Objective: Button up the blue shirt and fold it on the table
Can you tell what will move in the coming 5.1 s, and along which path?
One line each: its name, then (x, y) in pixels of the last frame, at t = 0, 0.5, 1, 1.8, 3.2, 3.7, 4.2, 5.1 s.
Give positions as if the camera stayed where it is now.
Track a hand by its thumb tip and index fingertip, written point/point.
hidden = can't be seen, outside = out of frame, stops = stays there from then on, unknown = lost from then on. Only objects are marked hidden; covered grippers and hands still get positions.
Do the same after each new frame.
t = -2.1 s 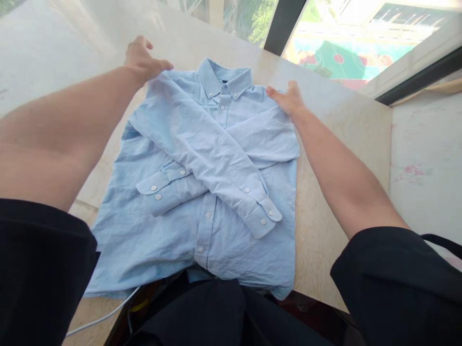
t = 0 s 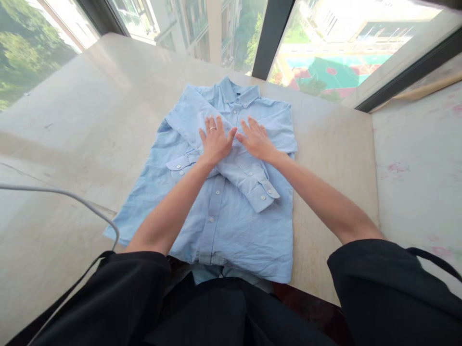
light blue button-up shirt: (219, 178) (219, 178) (219, 182) (216, 192) (225, 215) (225, 211) (223, 222) (228, 167)
left hand: (236, 127)/(221, 114) (180, 202)/(151, 184) (135, 227)/(130, 228) (119, 260)/(98, 233) (126, 287)/(134, 282) (138, 279)/(140, 287) (117, 288)/(130, 282) (162, 116)/(170, 115)
right hand: (235, 135)/(238, 121) (277, 226)/(284, 201) (281, 258)/(292, 234) (301, 284)/(290, 260) (319, 288)/(299, 272) (312, 287)/(285, 272) (318, 294)/(297, 290) (294, 124)/(298, 131)

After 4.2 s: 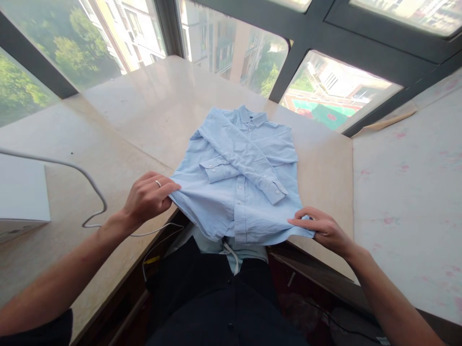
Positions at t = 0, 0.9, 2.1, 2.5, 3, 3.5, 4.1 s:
light blue button-up shirt: (240, 177) (245, 147) (244, 145) (247, 131) (247, 140) stops
left hand: (172, 191)/(178, 192) (211, 106)/(213, 108) (215, 109)/(211, 111) (215, 93)/(208, 96) (217, 103)/(212, 96) (248, 126)/(248, 116) (229, 113)/(222, 106)
right hand: (300, 224)/(287, 223) (294, 125)/(297, 132) (286, 130)/(288, 128) (297, 124)/(300, 122) (292, 123)/(293, 119) (252, 130)/(254, 120) (269, 133)/(274, 128)

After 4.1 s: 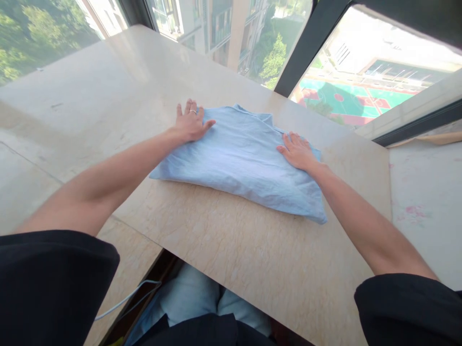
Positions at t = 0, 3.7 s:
light blue button-up shirt: (244, 160) (288, 166)
left hand: (218, 122)/(209, 109) (256, 183)/(276, 166)
right hand: (277, 147)/(283, 137) (285, 106)/(288, 108)

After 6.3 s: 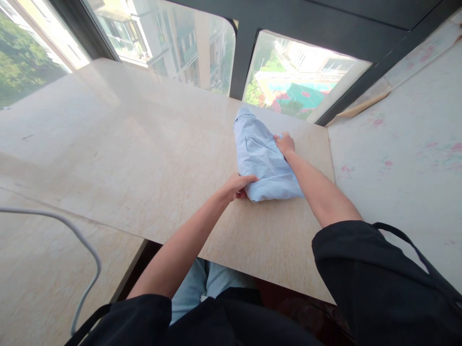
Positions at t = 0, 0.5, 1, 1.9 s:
light blue button-up shirt: (263, 161) (257, 174) stops
left hand: (257, 179)/(251, 181) (244, 184)/(232, 160) (257, 187)/(244, 166) (263, 222)/(257, 198)
right hand: (275, 137)/(278, 137) (262, 135)/(260, 126) (225, 149)/(222, 139) (231, 142)/(234, 131)

